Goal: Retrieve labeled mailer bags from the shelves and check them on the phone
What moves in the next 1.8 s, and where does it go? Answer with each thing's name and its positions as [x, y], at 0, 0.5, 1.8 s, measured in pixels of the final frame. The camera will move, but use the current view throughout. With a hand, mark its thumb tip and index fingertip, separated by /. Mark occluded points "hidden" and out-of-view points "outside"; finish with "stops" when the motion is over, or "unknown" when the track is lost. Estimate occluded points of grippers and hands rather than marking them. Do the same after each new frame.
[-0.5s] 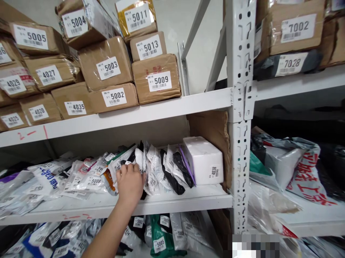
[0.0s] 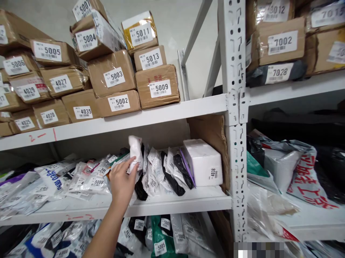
small white labeled mailer bag: [136, 153] [195, 244] hidden
left hand: [137, 164]/[134, 157] [175, 242]/[174, 234] unknown

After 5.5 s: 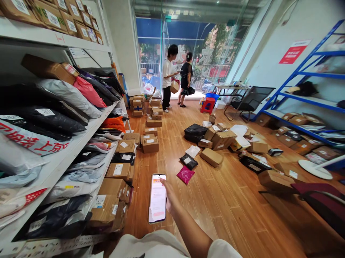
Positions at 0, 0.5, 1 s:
smartphone: [158, 198] [159, 203] [150, 199]
right hand: [159, 179]/[157, 184] [161, 179]/[155, 186] [161, 180]/[144, 188]

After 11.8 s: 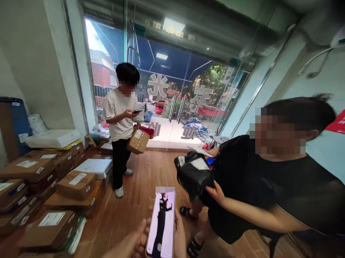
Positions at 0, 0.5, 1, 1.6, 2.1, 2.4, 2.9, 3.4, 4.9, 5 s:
smartphone: [162, 225] [120, 220] [110, 232] [109, 240] [100, 244] [98, 247] [102, 254] [101, 246] [98, 224] [94, 224]
left hand: [148, 218]/[154, 252] [101, 226]/[114, 214] unknown
right hand: [174, 208]/[156, 209] [136, 199]/[112, 205] [119, 223]/[121, 211] [103, 239]/[118, 216] [104, 245]/[110, 219] [122, 211]/[117, 207] [120, 211]/[123, 203] [117, 224]/[113, 216] [107, 213]/[104, 210] [104, 209]/[101, 210]

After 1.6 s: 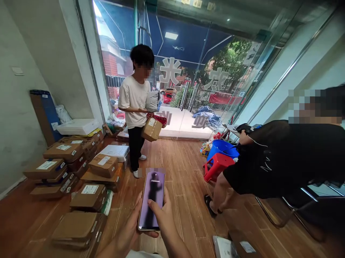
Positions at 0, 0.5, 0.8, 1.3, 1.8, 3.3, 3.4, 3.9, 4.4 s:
smartphone: [152, 200] [147, 201] [148, 202] [151, 207] [150, 201] [142, 188] [139, 188] [116, 194] outside
left hand: [142, 198]/[141, 190] [135, 197]/[135, 192] [137, 200]/[138, 188] [140, 203]/[146, 191] [138, 198]/[145, 188] [132, 183]/[136, 179] [128, 184]/[133, 180] [104, 197]/[111, 192] outside
right hand: [149, 198]/[154, 185] [153, 201]/[150, 185] [163, 179]/[155, 177] [159, 179]/[159, 175] [162, 187]/[154, 182] [150, 180]/[144, 179] [146, 177]/[141, 179] [124, 183]/[115, 186] outside

